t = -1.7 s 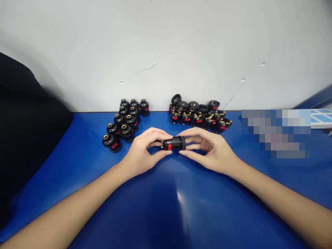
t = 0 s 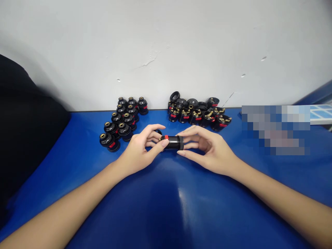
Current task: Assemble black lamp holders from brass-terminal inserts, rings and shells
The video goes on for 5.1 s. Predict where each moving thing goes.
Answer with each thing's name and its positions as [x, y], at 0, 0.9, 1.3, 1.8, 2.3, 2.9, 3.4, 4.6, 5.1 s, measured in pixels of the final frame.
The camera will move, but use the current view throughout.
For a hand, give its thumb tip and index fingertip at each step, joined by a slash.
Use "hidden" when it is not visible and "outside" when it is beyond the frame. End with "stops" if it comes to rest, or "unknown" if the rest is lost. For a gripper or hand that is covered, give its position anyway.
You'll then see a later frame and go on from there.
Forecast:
black domed cap with brass nut: [158, 132] [146, 124] [145, 124] [153, 128] [152, 129] [153, 122] [153, 117] [154, 130] [163, 129]
left hand: [168, 144]/[165, 129] [169, 146]/[165, 127] [170, 147]/[163, 122] [174, 158]/[163, 119] [171, 150]/[164, 119] [171, 152]/[160, 115] [175, 159]/[163, 118] [172, 157]/[173, 141] [170, 148]/[170, 141]
right hand: [179, 154]/[179, 138] [179, 154]/[179, 140] [180, 154]/[179, 141] stops

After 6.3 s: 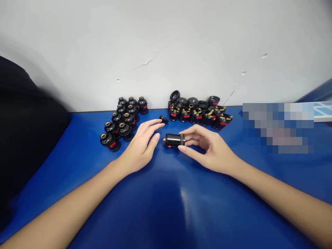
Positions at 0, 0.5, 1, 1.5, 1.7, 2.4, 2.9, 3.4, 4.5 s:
black domed cap with brass nut: [163, 120] [165, 125] [158, 132] [161, 139] [162, 140] stops
left hand: [160, 136]/[167, 126] [156, 138]/[168, 125] [162, 139]/[162, 130] [167, 148]/[166, 129] [169, 149]/[167, 134] [169, 150]/[170, 133] [169, 150]/[166, 134] [170, 150]/[166, 129] [169, 147]/[172, 138]

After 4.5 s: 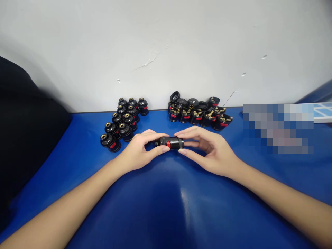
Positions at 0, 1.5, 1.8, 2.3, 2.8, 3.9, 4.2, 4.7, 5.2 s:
black lamp holder body with red switch: [173, 143] [159, 137] [156, 133] [147, 117] [143, 115] stops
black domed cap with brass nut: [162, 142] [158, 133] [155, 129] [146, 111] [143, 110] stops
black lamp holder body with red switch: [209, 118] [209, 118] [209, 118] [209, 118] [209, 118] [208, 119] [207, 119] [191, 133] [168, 143]
left hand: [169, 148]/[172, 139] [164, 139]/[162, 129] [156, 134]/[163, 124] [164, 147]/[161, 130] [164, 146]/[161, 131] [164, 147]/[162, 130] [164, 147]/[162, 130] [164, 147]/[162, 130] [170, 156]/[164, 131]
right hand: [181, 152]/[178, 140] [179, 150]/[174, 141] [179, 150]/[173, 142] [179, 150]/[173, 143] [179, 149]/[173, 144] [201, 125]/[198, 109] [204, 124]/[199, 112] [192, 134]/[188, 119] [179, 150]/[172, 138]

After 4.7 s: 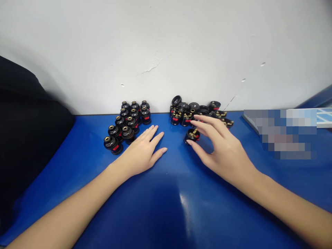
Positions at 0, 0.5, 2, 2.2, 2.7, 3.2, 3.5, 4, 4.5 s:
black lamp holder body with red switch: [192, 136] [170, 146] [169, 150] stops
black domed cap with brass nut: [176, 101] [176, 101] [176, 101] [176, 100] [177, 97] [163, 126] [159, 130] [158, 134] hidden
left hand: [166, 150]/[163, 133] [171, 159]/[166, 134] [163, 143]/[167, 137] [164, 143]/[167, 137] [163, 142]/[167, 137] [163, 135]/[160, 119] [162, 135]/[160, 126] [161, 138]/[160, 132] [175, 159]/[174, 139]
right hand: [193, 137]/[190, 122] [181, 153]/[174, 141] [188, 98]/[181, 98] [185, 97]/[179, 100] [184, 98]/[180, 102] [172, 124]/[170, 132] [173, 128]/[166, 130] [211, 120]/[204, 117] [209, 123]/[205, 123]

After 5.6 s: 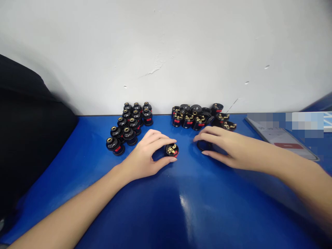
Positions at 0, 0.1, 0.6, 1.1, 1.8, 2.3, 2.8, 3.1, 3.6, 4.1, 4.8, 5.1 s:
black lamp holder body with red switch: [172, 150] [171, 150] [174, 143] [176, 143] [177, 144] [176, 146] stops
black threaded ring: [204, 145] [201, 145] [194, 142] [189, 141] [189, 146] [187, 148] stops
left hand: [176, 159]/[179, 143] [176, 158]/[178, 143] [174, 150]/[174, 136] [176, 152]/[173, 138] [176, 150]/[172, 139] [176, 153]/[172, 141] [175, 153]/[171, 140] [174, 157]/[173, 144] [173, 154]/[178, 143] [175, 154]/[176, 142] [170, 148]/[172, 139] [176, 157]/[176, 132]
right hand: [204, 150]/[194, 145] [201, 149]/[190, 144] [195, 150]/[191, 140] [192, 147]/[200, 147] [189, 154]/[185, 143] [187, 157]/[183, 143] [185, 158]/[181, 140] [185, 156]/[182, 141] [186, 151]/[183, 144] [188, 155]/[185, 145] stops

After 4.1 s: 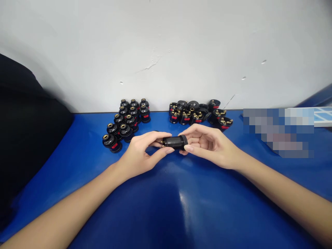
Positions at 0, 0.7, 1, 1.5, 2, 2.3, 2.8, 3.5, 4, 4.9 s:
left hand: [172, 150]/[173, 138] [167, 143]/[170, 135] [173, 153]/[172, 127] [172, 151]/[171, 132] [170, 149]/[170, 132] [174, 155]/[169, 125] [167, 144]/[168, 127] [171, 153]/[171, 130] [172, 153]/[169, 127] [170, 149]/[170, 129]
right hand: [185, 150]/[181, 141] [182, 152]/[180, 139] [183, 151]/[181, 139] [182, 153]/[180, 140] [181, 154]/[179, 140] stops

